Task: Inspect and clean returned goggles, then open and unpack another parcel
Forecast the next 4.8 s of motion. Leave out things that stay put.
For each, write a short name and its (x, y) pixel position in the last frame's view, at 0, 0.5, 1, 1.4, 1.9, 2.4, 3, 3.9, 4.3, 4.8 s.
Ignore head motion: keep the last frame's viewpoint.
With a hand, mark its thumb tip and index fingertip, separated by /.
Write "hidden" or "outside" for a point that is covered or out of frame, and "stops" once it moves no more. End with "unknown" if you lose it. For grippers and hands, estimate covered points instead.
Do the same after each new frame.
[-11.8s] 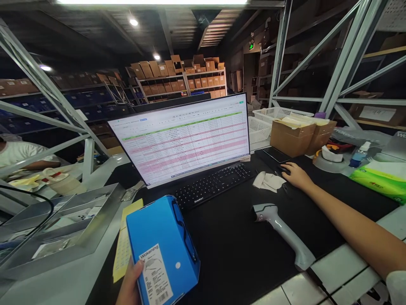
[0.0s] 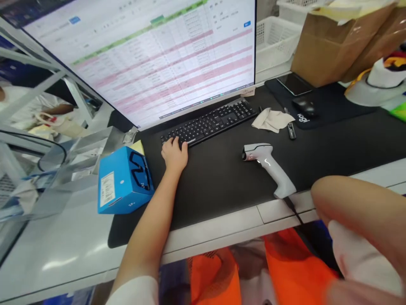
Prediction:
left hand: (187, 143)/(179, 137) (187, 142)/(181, 134) (188, 142)/(184, 134) (189, 142)/(187, 135) (188, 142)/(187, 135) (189, 143)/(188, 136) stops

